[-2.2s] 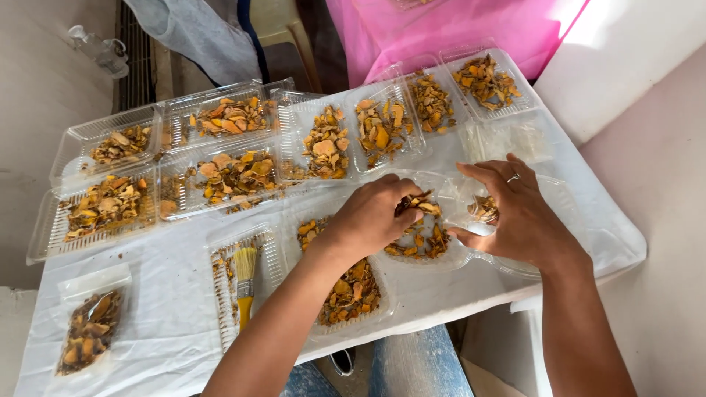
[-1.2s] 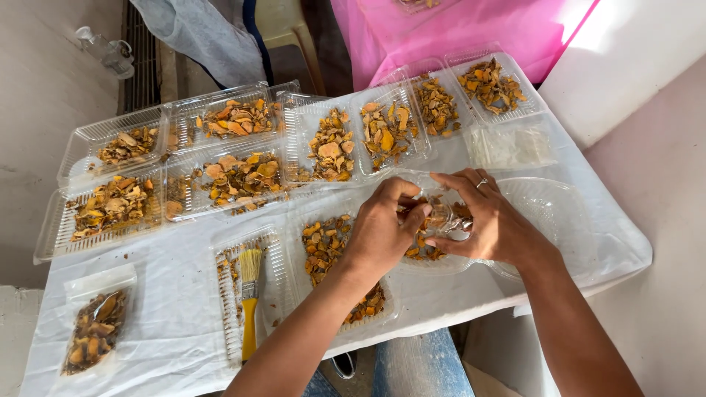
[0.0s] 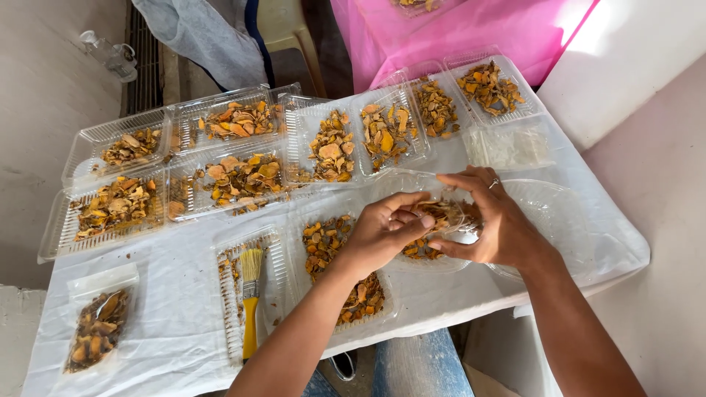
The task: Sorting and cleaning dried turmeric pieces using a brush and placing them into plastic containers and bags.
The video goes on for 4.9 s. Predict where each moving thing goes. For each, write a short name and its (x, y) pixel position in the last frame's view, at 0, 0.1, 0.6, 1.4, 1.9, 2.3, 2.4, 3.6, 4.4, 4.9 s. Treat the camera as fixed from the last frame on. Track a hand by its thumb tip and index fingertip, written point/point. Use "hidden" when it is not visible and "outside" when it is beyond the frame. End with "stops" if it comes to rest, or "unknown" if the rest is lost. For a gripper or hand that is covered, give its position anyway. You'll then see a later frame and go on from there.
clear zip bag of dried turmeric: (456, 216) (454, 218) (447, 205) (439, 210) (433, 217) (440, 211) (441, 209) (469, 236) (512, 190) (519, 187)
left hand: (433, 225)/(428, 200) (437, 223)/(435, 209) (433, 213)/(430, 205) (417, 214)/(406, 207) (420, 214)/(410, 201) (419, 193)/(412, 178) (415, 191)/(412, 179) (456, 223)/(449, 213) (418, 240)/(434, 237) (432, 244)/(442, 237)
right hand: (439, 252)/(440, 177) (435, 254)/(434, 184) (448, 252)/(469, 171) (486, 213)/(487, 211) (480, 220)/(483, 229) (479, 215)/(481, 227) (481, 212)/(485, 226) (433, 259)/(470, 198) (478, 216)/(512, 155) (484, 212)/(520, 150)

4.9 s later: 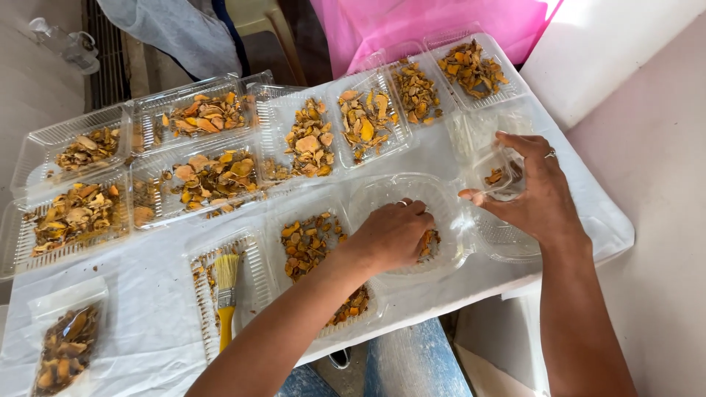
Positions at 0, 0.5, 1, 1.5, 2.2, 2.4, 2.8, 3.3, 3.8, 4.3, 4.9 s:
clear zip bag of dried turmeric: (500, 174) (482, 187) (461, 207) (446, 210) (453, 203) (467, 203) (505, 206) (511, 201) (498, 198) (495, 199) (487, 203)
handful of dried turmeric pieces: (426, 241) (421, 247) (399, 216) (411, 201) (431, 203) (458, 208) hidden hidden hidden hidden hidden
left hand: (414, 236)/(425, 228) (394, 253)/(412, 246) (413, 231)/(412, 224) (428, 214)/(419, 207) (424, 197)/(435, 177) (442, 199)/(461, 179) (450, 203)/(486, 171) (400, 227)/(414, 214) (385, 233)/(410, 230) (397, 254)/(398, 224) (406, 247)/(399, 230)
right hand: (466, 202)/(500, 135) (454, 223)/(475, 146) (439, 242)/(449, 168) (422, 239)/(442, 177) (425, 241)/(453, 168) (435, 236)/(470, 170) (473, 253)/(523, 170) (473, 234)/(530, 167) (467, 220)/(513, 164) (464, 221)/(509, 164) (460, 227)/(498, 170)

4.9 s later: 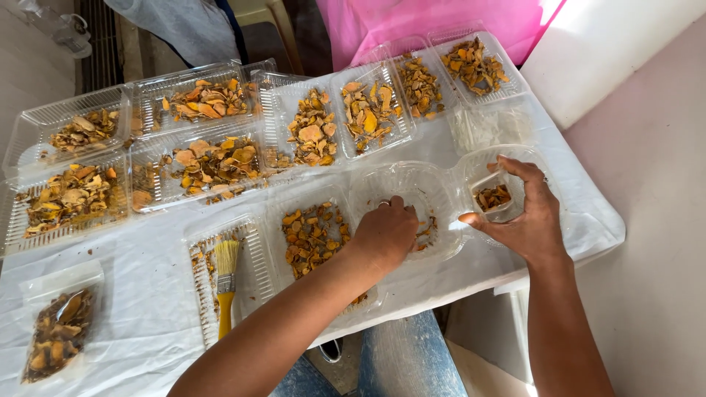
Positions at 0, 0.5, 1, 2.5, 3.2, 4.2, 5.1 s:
clear zip bag of dried turmeric: (492, 195) (474, 196) (465, 193) (478, 186) (479, 188) (480, 191) (474, 191)
left hand: (408, 237)/(401, 221) (413, 228)/(414, 227) (442, 173)/(441, 162) (408, 226)/(415, 217) (398, 250)/(412, 219) (396, 240)/(407, 234) (450, 181)/(464, 172)
right hand: (463, 218)/(504, 162) (444, 220)/(469, 158) (435, 217)/(466, 152) (449, 211)/(489, 152) (452, 212)/(490, 153) (452, 215)/(486, 154) (448, 211)/(476, 155)

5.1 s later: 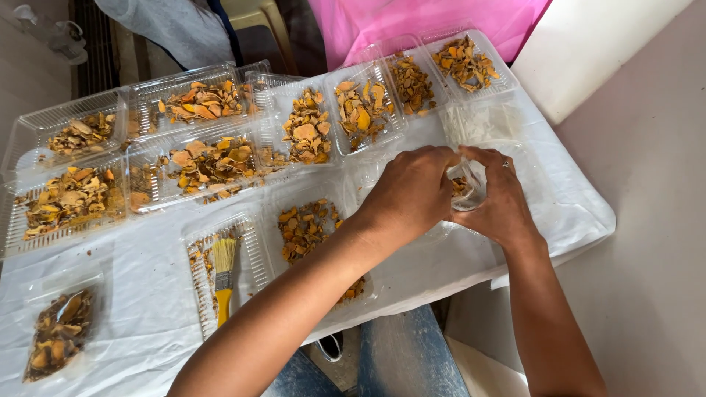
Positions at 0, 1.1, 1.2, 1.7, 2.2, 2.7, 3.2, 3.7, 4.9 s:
left hand: (441, 176)/(455, 166) (386, 224)/(393, 221) (381, 228)/(393, 224) (395, 221)/(414, 219) (398, 231)/(419, 230) (383, 226)/(395, 229) (389, 236)/(400, 238) (404, 224)/(416, 225) (410, 233)/(424, 231)
right hand: (441, 206)/(466, 150) (443, 213)/(483, 151) stops

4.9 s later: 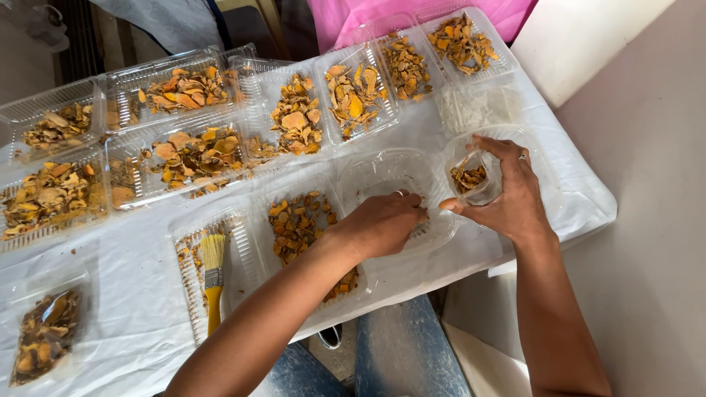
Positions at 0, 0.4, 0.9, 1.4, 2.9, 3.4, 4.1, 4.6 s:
clear zip bag of dried turmeric: (471, 175) (470, 176) (470, 178) (467, 173) (397, 243) (355, 273) (354, 286) (348, 283)
left hand: (405, 225)/(419, 223) (396, 224)/(417, 225) (400, 191)/(417, 189) (448, 157)/(459, 152) (374, 280)/(389, 246) (340, 292)/(343, 268) (339, 304)/(351, 305) (345, 298)/(337, 240)
right hand: (443, 205)/(479, 144) (442, 206)/(478, 143) (441, 207)/(477, 142) (434, 198)/(472, 137) (431, 214)/(416, 212) (390, 237)/(373, 233) (373, 266)/(365, 246) (380, 260)/(383, 251)

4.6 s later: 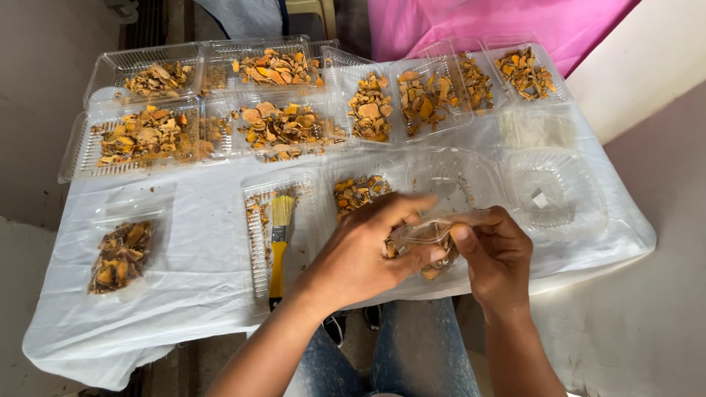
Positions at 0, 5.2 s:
clear zip bag of dried turmeric: (430, 245) (52, 299)
left hand: (437, 252)/(432, 202) outside/(20, 324)

